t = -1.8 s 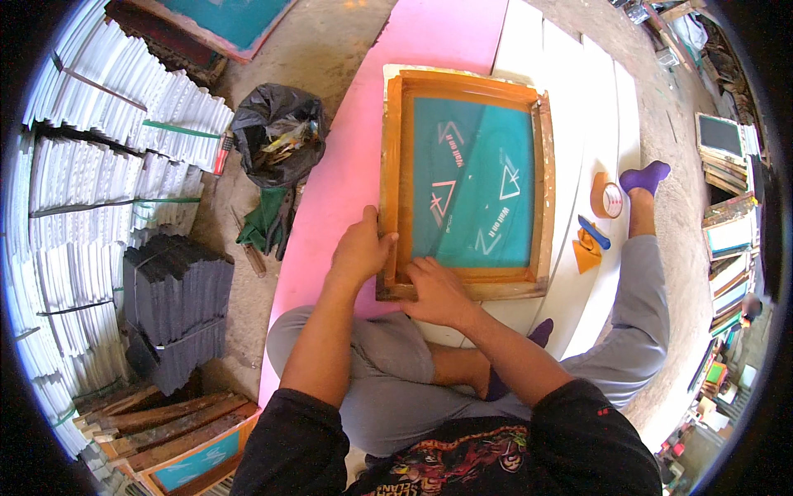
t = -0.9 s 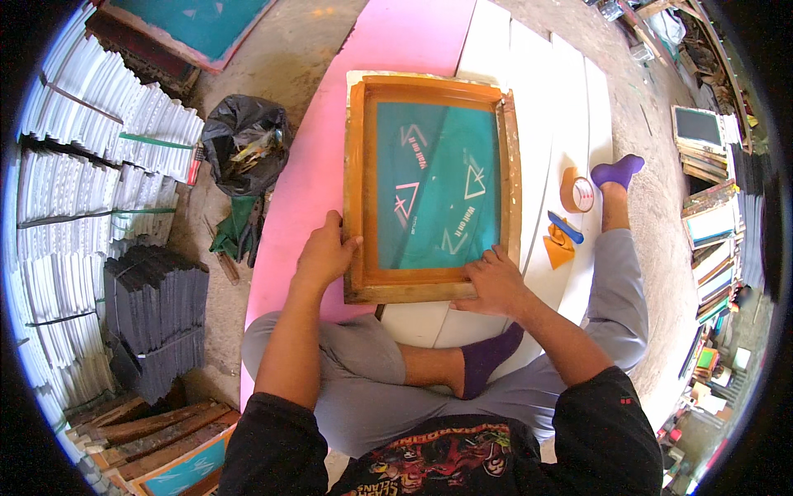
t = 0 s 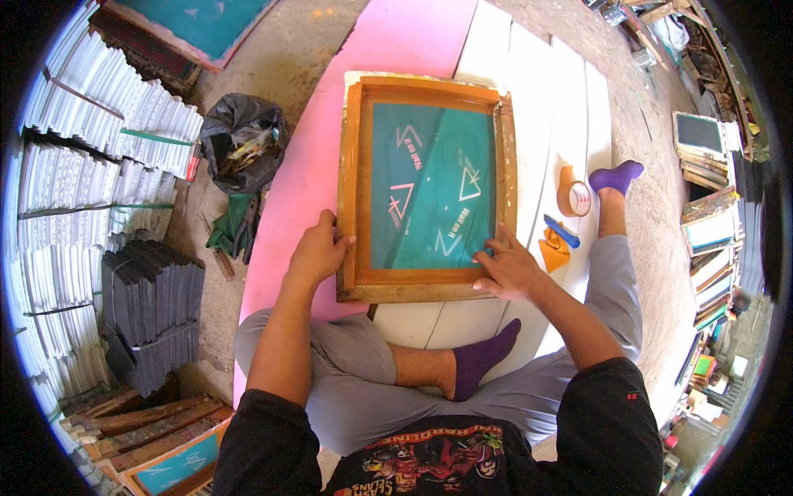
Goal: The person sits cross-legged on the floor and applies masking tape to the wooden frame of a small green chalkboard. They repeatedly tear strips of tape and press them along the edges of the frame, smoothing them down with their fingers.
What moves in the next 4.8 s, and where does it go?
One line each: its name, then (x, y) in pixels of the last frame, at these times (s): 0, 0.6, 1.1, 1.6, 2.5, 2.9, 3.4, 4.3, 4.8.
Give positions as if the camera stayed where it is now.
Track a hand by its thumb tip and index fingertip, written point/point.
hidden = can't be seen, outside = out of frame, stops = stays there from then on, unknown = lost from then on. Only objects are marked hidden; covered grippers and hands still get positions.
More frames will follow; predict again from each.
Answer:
left hand: (350, 239)/(332, 227) (349, 239)/(331, 223) (348, 239)/(330, 224) (374, 294)/(370, 265) (362, 288)/(361, 271) (363, 282)/(362, 275) (366, 281)/(364, 274) (376, 286)/(367, 269) (365, 287)/(362, 261)
right hand: (471, 285)/(477, 257) (477, 293)/(481, 263) (479, 306)/(484, 277) (476, 300)/(481, 280) (421, 301)/(422, 274) (469, 299)/(475, 261) (473, 287)/(473, 266) (455, 290)/(468, 269) (459, 285)/(463, 264)

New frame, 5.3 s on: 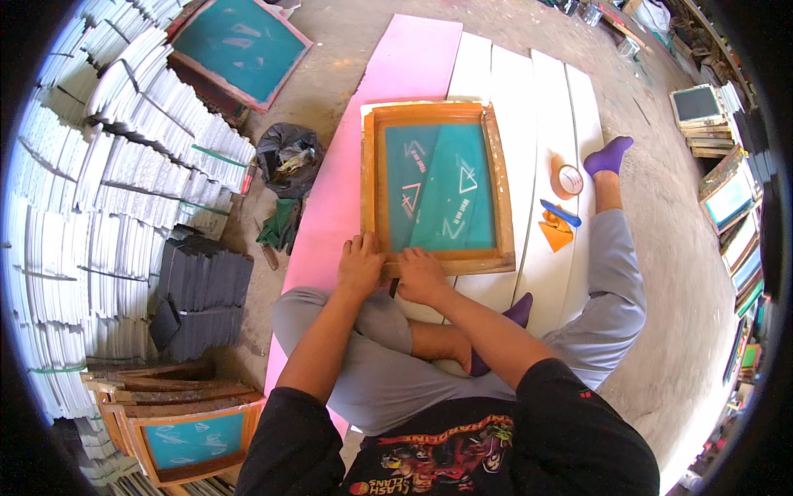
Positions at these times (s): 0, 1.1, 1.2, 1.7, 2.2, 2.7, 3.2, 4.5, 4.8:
roll of brown tape: (567, 180) (567, 180) (567, 180) (567, 180) (567, 180) (567, 180) (566, 182) (488, 254) (497, 262)
left hand: (380, 275)/(380, 260) (399, 290)/(396, 261) (405, 288)/(403, 262) (453, 283)/(452, 270) (453, 281)/(450, 270) (451, 282)/(432, 260) (492, 265)/(485, 246) (475, 237)/(470, 224) (480, 233)/(472, 233)
right hand: (403, 284)/(403, 263) (541, 175)/(557, 166) (541, 171)/(559, 162) (476, 287)/(482, 262) (472, 284)/(477, 267) (491, 240)/(503, 223) (537, 173)/(553, 166) (474, 240)/(470, 236) (480, 240)/(478, 236)

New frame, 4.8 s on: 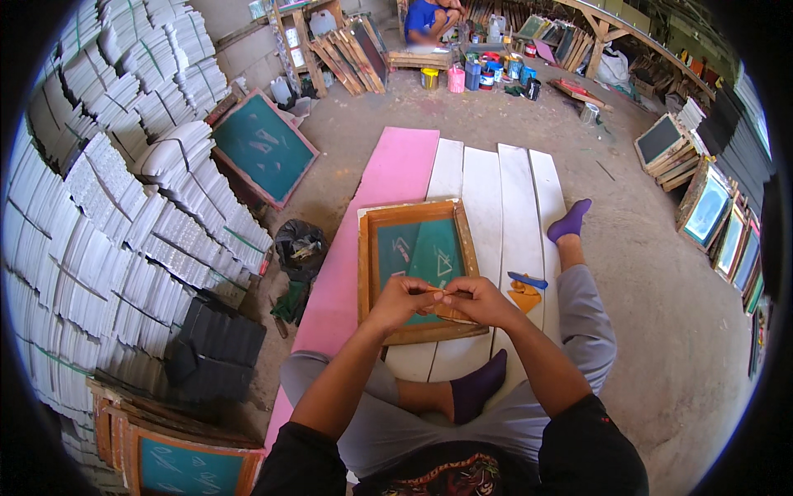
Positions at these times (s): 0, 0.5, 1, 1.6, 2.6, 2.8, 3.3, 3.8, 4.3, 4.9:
roll of brown tape: (450, 308) (448, 305) (460, 300) (519, 327) (508, 322) stops
strip of brown tape: hidden hidden (429, 297) (440, 338) stops
left hand: (443, 295)/(438, 297) (434, 295)/(430, 298) (420, 283)/(416, 290) (368, 338)/(365, 343) (373, 343)/(368, 348) stops
right hand: (445, 300)/(445, 300) (441, 314)/(446, 291) (453, 321)/(456, 287) (510, 348)/(513, 323) (504, 340)/(507, 321) (504, 336)/(509, 319) (502, 336)/(509, 320) (481, 343)/(492, 307) (501, 300)/(508, 286) (523, 286)/(527, 284)

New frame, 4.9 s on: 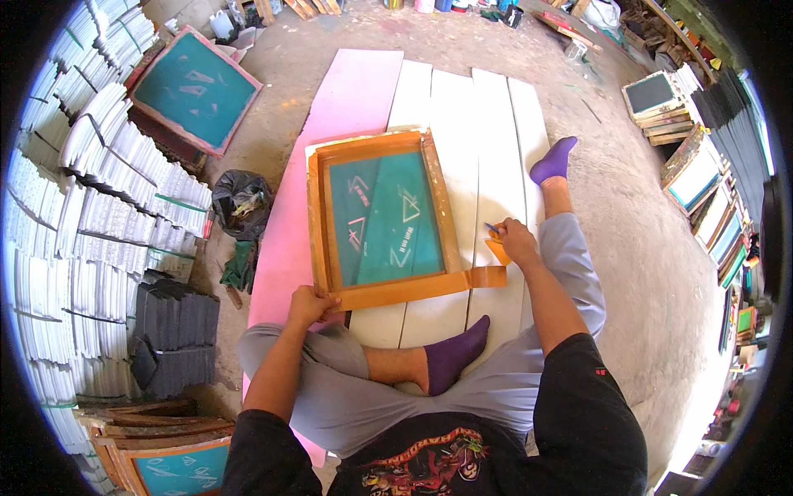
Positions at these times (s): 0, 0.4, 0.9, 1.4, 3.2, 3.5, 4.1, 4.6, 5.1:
roll of brown tape: (488, 277) (488, 277) (488, 277) (488, 277) (483, 277) (509, 248) (509, 189) stops
blue utility knife: (501, 232) (505, 220) (459, 287) (458, 286) (488, 267) (520, 242) (496, 215) (500, 220) (500, 220)
strip of brown tape: (400, 291) (399, 289) (394, 290) (393, 288) (397, 287) (383, 292) (386, 283) (356, 273) (362, 283)
left hand: (337, 301)/(325, 307) (338, 298)/(326, 304) (336, 298)/(325, 304) (336, 297)/(325, 303) (333, 298)/(322, 304) (325, 300)/(315, 306) (339, 281)/(330, 281) (370, 291)/(359, 278) (331, 293)/(320, 286)
right hand: (499, 230)/(504, 227) (507, 225)/(512, 219) (460, 300)/(464, 275) (458, 300)/(460, 273) (481, 280)/(494, 272) (508, 254)/(517, 248) (491, 217)/(503, 195) (382, 298)/(364, 266) (390, 292)/(393, 276)

